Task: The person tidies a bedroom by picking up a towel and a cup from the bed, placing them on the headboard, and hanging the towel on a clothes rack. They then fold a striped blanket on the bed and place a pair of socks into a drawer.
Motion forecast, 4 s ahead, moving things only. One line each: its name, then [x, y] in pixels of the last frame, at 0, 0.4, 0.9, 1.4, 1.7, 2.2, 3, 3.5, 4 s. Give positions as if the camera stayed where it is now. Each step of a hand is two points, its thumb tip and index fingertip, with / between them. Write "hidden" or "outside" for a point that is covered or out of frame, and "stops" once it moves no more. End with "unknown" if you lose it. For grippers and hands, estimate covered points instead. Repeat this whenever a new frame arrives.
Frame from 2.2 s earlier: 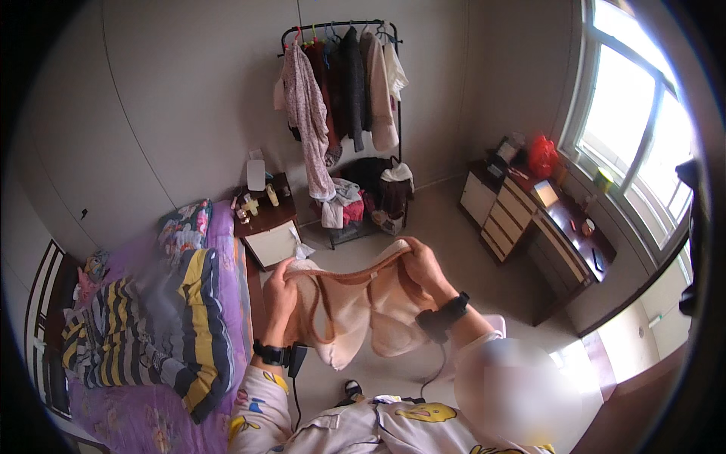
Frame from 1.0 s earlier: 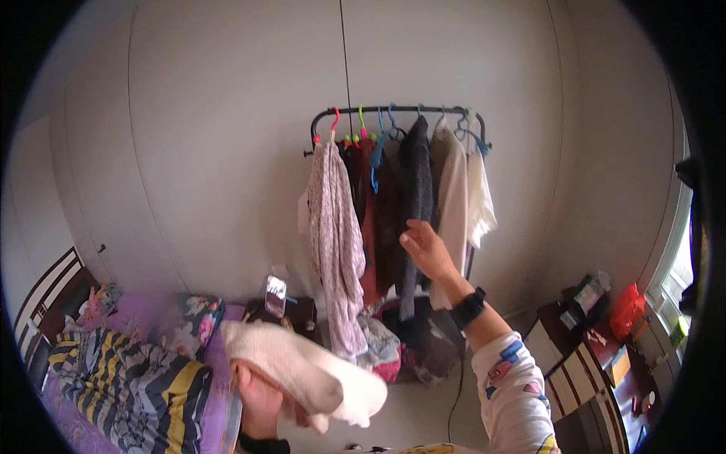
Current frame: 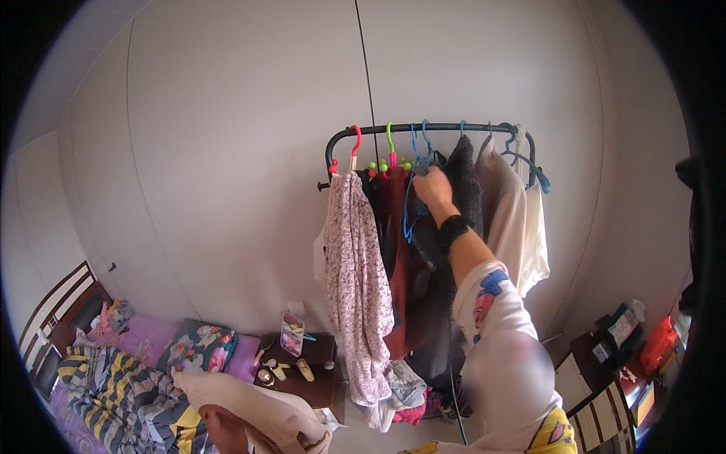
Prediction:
cream fleece vest with brown trim: [259, 411] [291, 419] [299, 413] [296, 418] [315, 423] [309, 445] [317, 450] [338, 444] [340, 440]
thick blue plastic hanger: [429, 161] [449, 162] [373, 378] [334, 379] [326, 365] [327, 371] [291, 422] [305, 423] [314, 402]
left hand: [205, 411]/[210, 400] [222, 392]/[228, 396] [240, 345]/[236, 332] [265, 372]/[266, 353] [269, 372]/[252, 367] [236, 396]/[232, 390] [227, 439]/[215, 430] [250, 436]/[235, 428] [264, 423]/[246, 415]
right hand: [418, 175]/[426, 174] [469, 211]/[467, 192] [470, 369]/[454, 362] [399, 383]/[386, 371] [392, 334]/[382, 322] [339, 448]/[311, 430] [370, 355]/[364, 343] [372, 348]/[370, 339] [386, 356]/[385, 346]

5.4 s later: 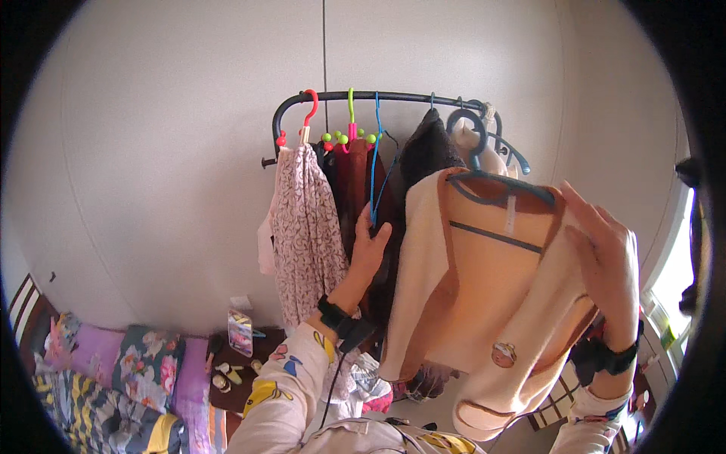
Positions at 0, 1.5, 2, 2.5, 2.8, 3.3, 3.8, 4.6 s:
cream fleece vest with brown trim: [490, 295] [411, 302] stops
left hand: [388, 226]/[371, 206] [275, 411]/[273, 402] unknown
right hand: [579, 229]/[566, 191] [388, 400]/[380, 391] [248, 445]/[240, 441] outside outside unknown

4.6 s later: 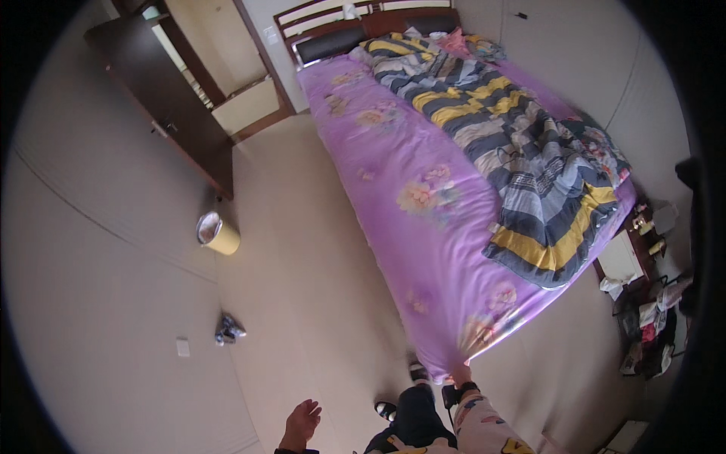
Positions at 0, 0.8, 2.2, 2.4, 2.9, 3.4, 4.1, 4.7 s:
pair of beige socks: hidden [315, 88] [323, 91] [309, 77] [301, 80] [301, 178] [515, 421] hidden
left hand: [303, 403]/[310, 400] [238, 220]/[244, 217] [267, 123]/[273, 125] [283, 108]/[290, 113] [319, 96]/[327, 102] [362, 185]/[367, 211] [554, 337]/[559, 352] [606, 402]/[607, 402]
right hand: [448, 363]/[448, 366] [393, 171]/[396, 182] [325, 108]/[328, 107] [314, 95]/[319, 93] [308, 98]/[320, 104] [331, 225]/[335, 224] [488, 439]/[488, 430] unknown

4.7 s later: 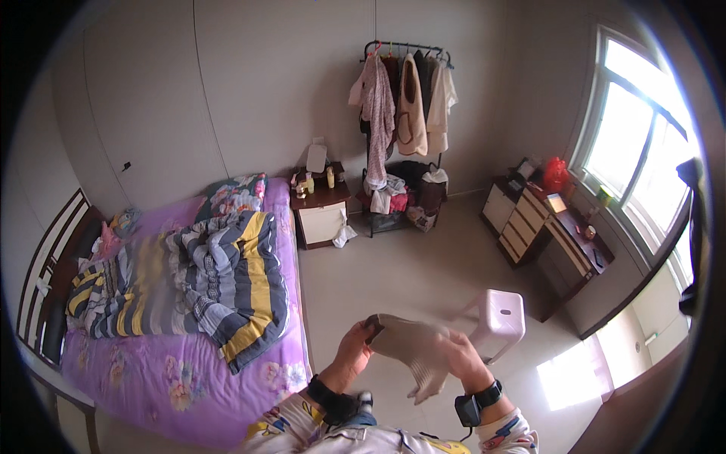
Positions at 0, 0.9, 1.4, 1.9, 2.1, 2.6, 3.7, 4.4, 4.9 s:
pair of beige socks: [411, 352] [367, 199] [300, 225] [304, 260] [307, 254] [304, 233] [313, 212] stops
wooden drawer with white front: [322, 216] [322, 216] [322, 216] [325, 218] [325, 219] [328, 231] [325, 222] stops
left hand: [371, 326]/[376, 320] [361, 219]/[358, 220] [295, 242]/[294, 245] [306, 277]/[304, 278] [303, 269]/[303, 273] [300, 248]/[299, 252] [301, 234]/[302, 242] [306, 234]/[308, 240] [306, 236]/[308, 242]
right hand: [437, 335]/[425, 337] [352, 202]/[353, 205] [340, 218]/[338, 222] [328, 221]/[326, 224] [327, 220]/[325, 222] [333, 236]/[329, 240] [319, 223]/[317, 227] [321, 229]/[323, 231] [317, 229]/[317, 228]

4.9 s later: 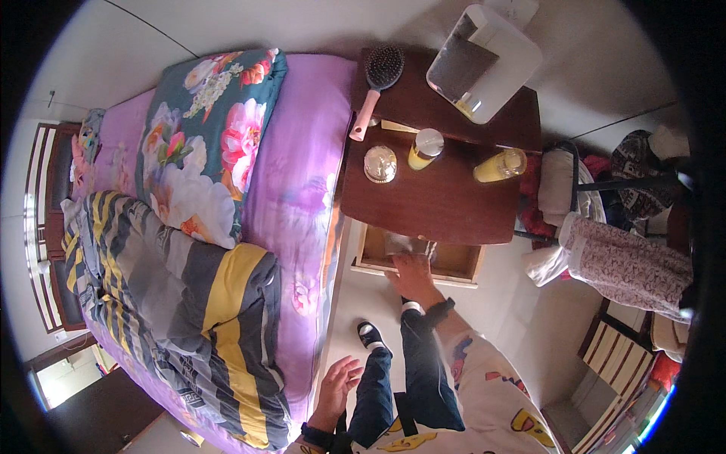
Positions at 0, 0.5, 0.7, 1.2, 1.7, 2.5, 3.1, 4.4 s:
wooden drawer with white front: [417, 260] [419, 253] [424, 236] [400, 234] [400, 234] hidden hidden hidden
left hand: [344, 367]/[349, 357] [344, 368]/[351, 358] [338, 368]/[346, 359] [335, 399]/[342, 386] outside/[318, 450] outside outside [101, 424]/[101, 419]
right hand: [391, 269]/[395, 257] [409, 275]/[402, 269] [426, 244]/[415, 238] [429, 216]/[429, 212] [328, 350]/[327, 337] outside outside [129, 414]/[132, 407]

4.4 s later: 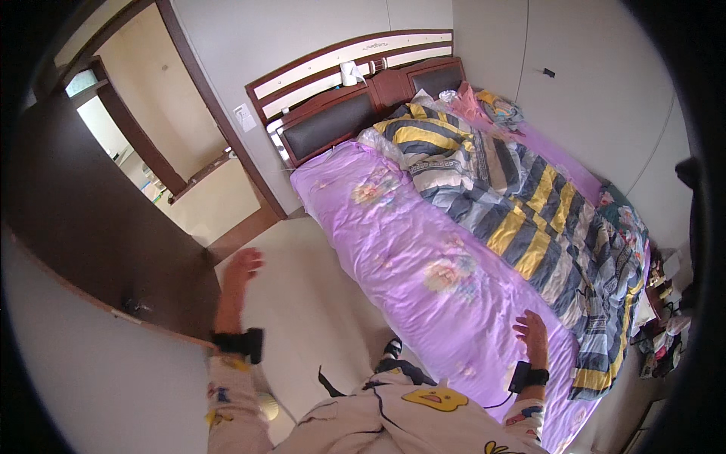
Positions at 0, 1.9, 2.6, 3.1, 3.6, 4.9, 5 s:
left hand: [247, 258]/[254, 255] [307, 31]/[311, 32] [402, 5]/[414, 3] outside [409, 19]/[421, 24] [295, 171]/[291, 177] [296, 173]/[293, 179]
right hand: [528, 314]/[523, 311] [472, 352]/[470, 364] [523, 191]/[542, 191] [298, 160]/[294, 172] [330, 125]/[321, 134] [363, 150]/[357, 158] [358, 145]/[353, 154]

